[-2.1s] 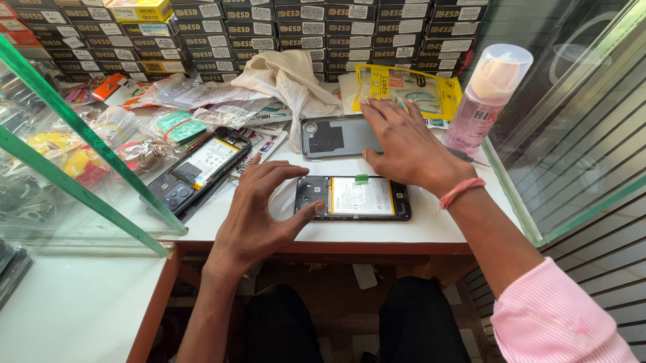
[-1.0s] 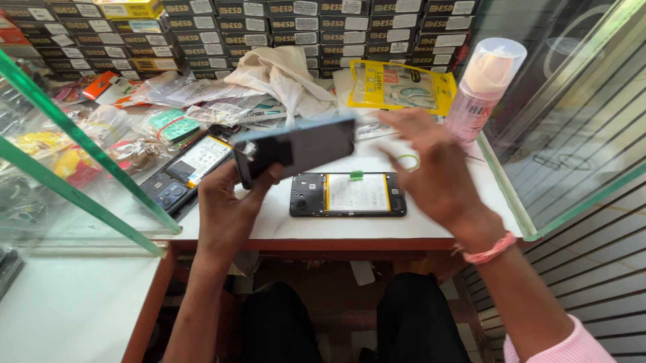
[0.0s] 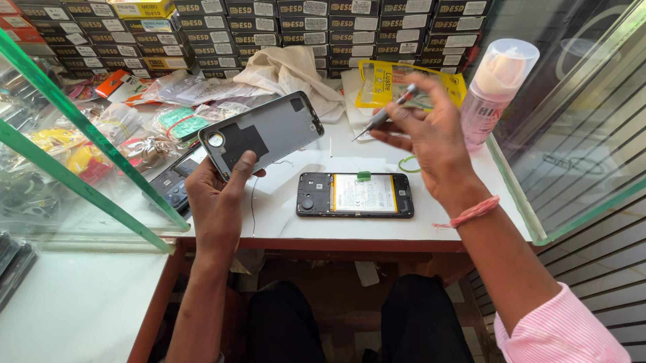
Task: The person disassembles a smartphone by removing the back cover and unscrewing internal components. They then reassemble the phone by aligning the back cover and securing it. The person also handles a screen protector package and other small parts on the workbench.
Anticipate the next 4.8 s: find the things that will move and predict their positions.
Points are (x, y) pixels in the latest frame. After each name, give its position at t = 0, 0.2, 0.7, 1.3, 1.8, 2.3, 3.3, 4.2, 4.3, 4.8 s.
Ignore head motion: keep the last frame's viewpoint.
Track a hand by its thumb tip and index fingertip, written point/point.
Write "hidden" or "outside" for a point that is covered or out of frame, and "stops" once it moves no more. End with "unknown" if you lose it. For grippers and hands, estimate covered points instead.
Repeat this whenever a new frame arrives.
light blue phone back cover with grey inside: (261, 135) (260, 135) (261, 135) (263, 138) (267, 153) (271, 161) (281, 166) stops
grey precision screwdriver with red ring: (386, 113) (370, 118) (354, 123) (376, 120) (452, 149) (447, 157) (453, 155) (443, 169) stops
left hand: (251, 155)/(253, 151) (250, 155)/(252, 149) (251, 155)/(252, 151) (253, 156)/(255, 155) (255, 163)/(215, 137) (267, 170)/(238, 137) (331, 231)/(318, 159) (328, 228)/(319, 168) stops
right hand: (393, 106)/(410, 78) (365, 126)/(382, 89) (343, 136)/(358, 90) (366, 128)/(387, 82) (447, 154)/(470, 117) (442, 163)/(459, 124) (453, 159)/(475, 125) (444, 169)/(450, 134) stops

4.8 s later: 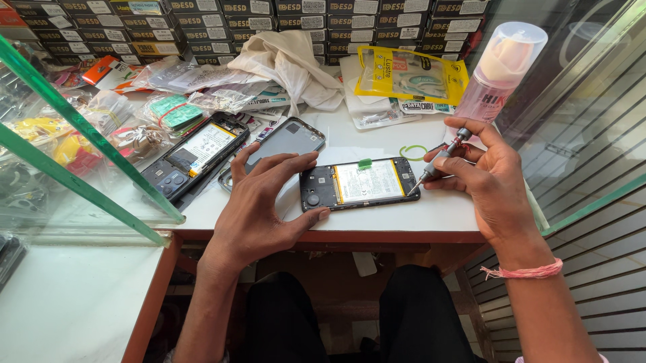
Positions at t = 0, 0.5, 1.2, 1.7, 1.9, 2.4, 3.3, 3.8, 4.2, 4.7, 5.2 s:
left hand: (324, 219)/(315, 158) (325, 218)/(316, 161) (390, 212)/(404, 193) (386, 216)/(404, 194) (387, 216)/(404, 192) (389, 213)/(404, 188) (389, 215)/(404, 189) (394, 211)/(399, 188) (392, 211)/(401, 193) stops
right hand: (441, 160)/(447, 123) (437, 161)/(447, 120) (435, 161)/(445, 119) (441, 157)/(453, 116) (440, 158)/(452, 116) (439, 157)/(451, 116) (443, 157)/(455, 112) (436, 160)/(451, 112) (435, 163)/(448, 115) (435, 161)/(448, 114) (426, 173)/(443, 115)

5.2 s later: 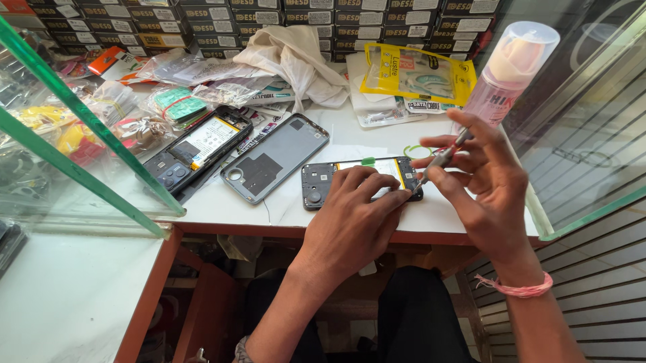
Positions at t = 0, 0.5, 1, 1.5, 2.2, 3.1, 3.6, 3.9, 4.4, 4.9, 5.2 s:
right hand: (434, 173)/(454, 115) (415, 168)/(438, 125) (418, 163)/(435, 121) (424, 164)/(439, 126) (417, 174)/(426, 134) (420, 172)/(429, 130) (426, 175)/(434, 130) (425, 173)/(438, 130) (421, 169)/(429, 129) (421, 175)/(435, 129) (438, 177)/(445, 124)

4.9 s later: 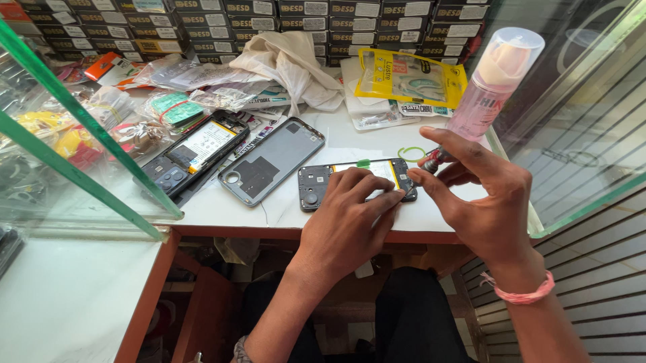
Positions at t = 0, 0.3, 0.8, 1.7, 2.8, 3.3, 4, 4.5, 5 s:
right hand: (413, 174)/(426, 129) (429, 176)/(435, 124) (413, 171)/(426, 129) (416, 169)/(427, 130) (427, 174)/(424, 128) (408, 176)/(413, 132) (410, 179)/(405, 132) (406, 178)/(411, 137) (428, 166)/(426, 125)

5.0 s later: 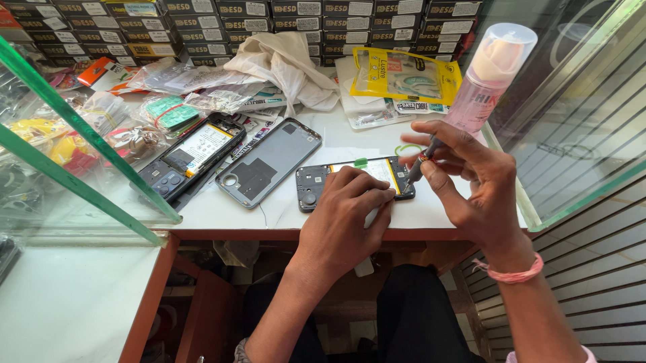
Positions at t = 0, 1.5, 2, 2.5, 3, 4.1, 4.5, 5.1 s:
grey precision screwdriver with red ring: (422, 160) (430, 154) (438, 158) (448, 156) (442, 156) (433, 159) (438, 160) (447, 156)
right hand: (421, 164)/(418, 124) (402, 168)/(417, 129) (419, 176)/(452, 111) (427, 165)/(456, 113) (417, 167)/(446, 115) (412, 173)/(427, 133) (418, 159)/(436, 127) (432, 157)/(458, 112)

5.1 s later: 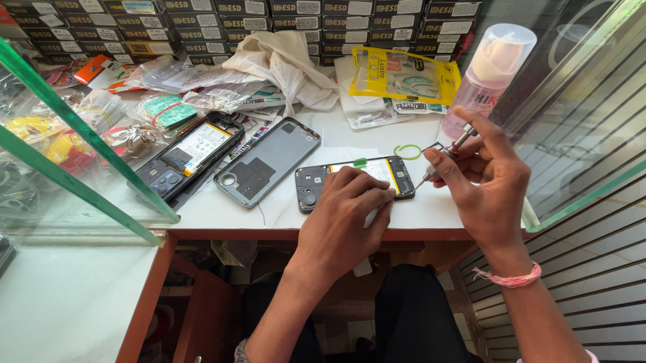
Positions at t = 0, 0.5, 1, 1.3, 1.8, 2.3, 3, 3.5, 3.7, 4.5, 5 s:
light blue phone back cover with grey inside: (268, 162) (268, 162) (268, 162) (268, 162) (268, 162) (272, 155) (345, 147) (375, 171) (377, 166) (356, 182) (352, 184)
grey precision screwdriver with red ring: (446, 155) (450, 138) (430, 158) (443, 158) stops
left hand: (387, 207)/(392, 195) (388, 204)/(392, 194) (419, 343)/(424, 323) (391, 333)/(398, 299) (277, 184)/(250, 143) (278, 185)/(241, 142) (312, 162)/(316, 146) (323, 186)/(340, 141) (312, 198)/(313, 123) (295, 179)/(316, 135) (303, 180)/(324, 161)
right hand: (431, 157)/(457, 112) (435, 148)/(461, 103) (422, 170)/(427, 148) (421, 168)/(430, 139) (414, 169)/(429, 138) (412, 170)/(429, 140) (402, 179)/(433, 111) (393, 198)/(400, 135) (394, 199)/(401, 135) (381, 208)/(366, 151) (381, 213)/(358, 159)

